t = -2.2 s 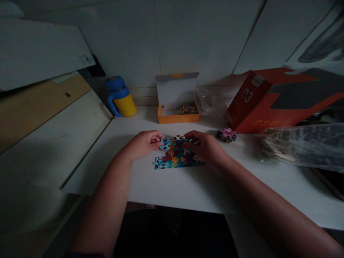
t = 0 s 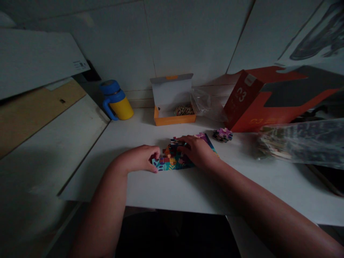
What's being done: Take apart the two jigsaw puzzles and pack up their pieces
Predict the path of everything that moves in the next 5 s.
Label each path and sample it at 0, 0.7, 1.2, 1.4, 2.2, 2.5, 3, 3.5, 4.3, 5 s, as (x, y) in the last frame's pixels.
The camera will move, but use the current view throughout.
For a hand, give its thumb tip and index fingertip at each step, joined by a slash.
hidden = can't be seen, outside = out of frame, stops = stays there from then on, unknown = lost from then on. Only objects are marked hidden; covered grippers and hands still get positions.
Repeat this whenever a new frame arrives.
colorful jigsaw puzzle: (182, 159) (183, 159) (183, 159) (183, 159) (183, 159) (183, 159) (183, 159) (183, 159) (183, 159) (189, 155)
stack of blue and orange puzzle pieces: (177, 144) (176, 142) (177, 143) (180, 141) (179, 141) (179, 141) (183, 140) (180, 141) (180, 137) (189, 136)
left hand: (157, 172)/(156, 161) (167, 150)/(168, 148) (168, 149)/(173, 143) (172, 166)/(167, 153) (166, 147)/(171, 143) (171, 149)/(177, 143) (168, 155)/(166, 144) (168, 157)/(165, 147) (174, 144)/(173, 136) (184, 171)/(185, 155)
right hand: (180, 147)/(176, 141) (181, 145)/(179, 139) (182, 146)/(179, 141) (185, 142)/(184, 139) (184, 144)/(182, 139) (185, 144)/(181, 138) (188, 142)/(187, 139) (183, 144)/(185, 147) (181, 139)/(180, 139) (192, 139)/(191, 135)

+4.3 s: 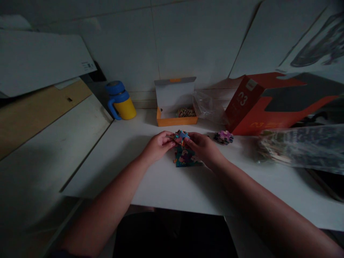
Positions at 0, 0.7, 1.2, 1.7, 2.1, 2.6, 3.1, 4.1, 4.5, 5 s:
colorful jigsaw puzzle: (188, 157) (191, 154) (188, 154) (178, 153) (177, 157) stops
stack of blue and orange puzzle pieces: (182, 138) (191, 137) (195, 136) (190, 140) (189, 141) (187, 143) (179, 140) (186, 141) stops
left hand: (176, 144)/(175, 136) (185, 171)/(186, 156) (175, 167)/(182, 157) (165, 157)/(163, 139) (165, 157)/(161, 140) (162, 142)/(161, 139) (169, 141)/(168, 138) (173, 150)/(170, 141) (172, 150)/(170, 141) (166, 138)/(172, 134)
right hand: (183, 139)/(182, 140) (194, 141)/(193, 136) (197, 139)/(197, 136) (192, 143)/(191, 141) (190, 144)/(190, 140) (187, 147)/(187, 143) (184, 144)/(183, 139) (188, 144)/(188, 139) stops

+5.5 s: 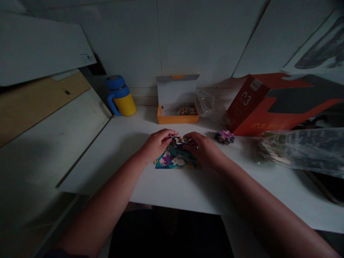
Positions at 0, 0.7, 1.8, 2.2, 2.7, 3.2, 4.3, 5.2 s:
stack of blue and orange puzzle pieces: (182, 141) (181, 142) (194, 131) (195, 132) (194, 128) (183, 139) (217, 133) (224, 144)
left hand: (171, 140)/(178, 135) (170, 137)/(173, 135) (179, 152)/(176, 137) (181, 157)/(179, 139) (179, 143)/(178, 141) (171, 137)/(172, 134) (174, 139)/(175, 137) (176, 147)/(173, 143)
right hand: (186, 146)/(183, 140) (184, 148)/(184, 142) (195, 136)/(197, 132) (196, 136)/(198, 134) (195, 132)/(197, 131) (184, 145)/(185, 140) (215, 133)/(215, 136) (202, 137)/(205, 135)

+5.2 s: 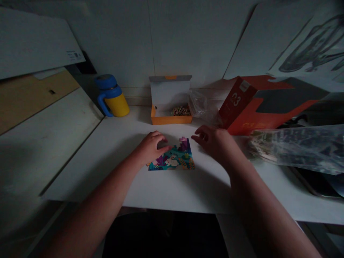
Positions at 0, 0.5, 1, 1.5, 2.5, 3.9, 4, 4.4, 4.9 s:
colorful jigsaw puzzle: (173, 157) (172, 158) (170, 161) (169, 162) (167, 163) (168, 162) (168, 162) (162, 163) (162, 163)
stack of blue and orange puzzle pieces: (215, 143) (218, 150) stops
bunch of purple puzzle pieces: (184, 144) (183, 142) (183, 145) (184, 142) (179, 135) (187, 130) (186, 130) (185, 130) (174, 140)
left hand: (170, 148)/(167, 144) (172, 156)/(170, 147) (169, 160)/(171, 151) (170, 161)/(170, 151) (171, 142)/(170, 148) (184, 181)/(183, 166) (183, 177)/(182, 165) (174, 149)/(178, 142) (167, 139)/(172, 135)
right hand: (195, 137)/(198, 136) (181, 146)/(188, 141) (182, 146)/(186, 143) (187, 135)/(186, 136) (183, 134)/(185, 134) (190, 131)/(191, 131) (189, 130)/(190, 131) (189, 131)/(187, 131) (179, 142)/(178, 141)

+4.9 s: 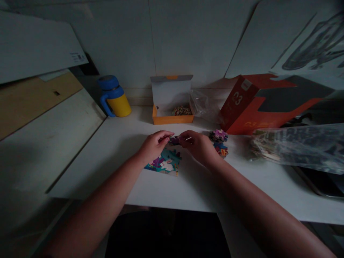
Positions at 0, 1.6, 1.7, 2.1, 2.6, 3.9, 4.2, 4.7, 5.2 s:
colorful jigsaw puzzle: (164, 163) (164, 163) (164, 163) (165, 163) (166, 163) (173, 157) (179, 154) stops
bunch of purple puzzle pieces: (175, 140) (218, 135) stops
bunch of teal puzzle pieces: hidden hidden hidden hidden hidden (163, 152) (163, 152) (162, 151) (162, 160)
left hand: (169, 139)/(174, 134) (156, 141)/(157, 142) (157, 142)/(156, 143) (161, 147)/(159, 147) (165, 153)/(160, 148) (167, 163)/(167, 146) (167, 165)/(166, 150) (166, 158)/(166, 150) (162, 170)/(165, 156)
right hand: (181, 142)/(179, 140) (224, 134)/(228, 135) unknown

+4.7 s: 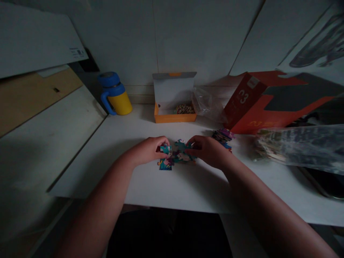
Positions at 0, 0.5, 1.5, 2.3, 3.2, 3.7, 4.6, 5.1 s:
bunch of teal puzzle pieces: (164, 150) (164, 159) (169, 151) (169, 168) (167, 167) (166, 166) (170, 154) (172, 156)
left hand: (168, 157)/(168, 149) (165, 170)/(167, 155) (168, 152)/(170, 147) (165, 177)/(165, 163) (165, 176)/(164, 164) (163, 174)/(160, 163) (171, 165)/(172, 152) (174, 169)/(172, 155)
right hand: (187, 151)/(188, 148) (189, 162)/(192, 152) (190, 165)/(192, 153) (189, 164)/(191, 152) (189, 166)/(190, 153) (188, 165)/(191, 153) (185, 166)/(189, 154) (185, 163)/(186, 152)

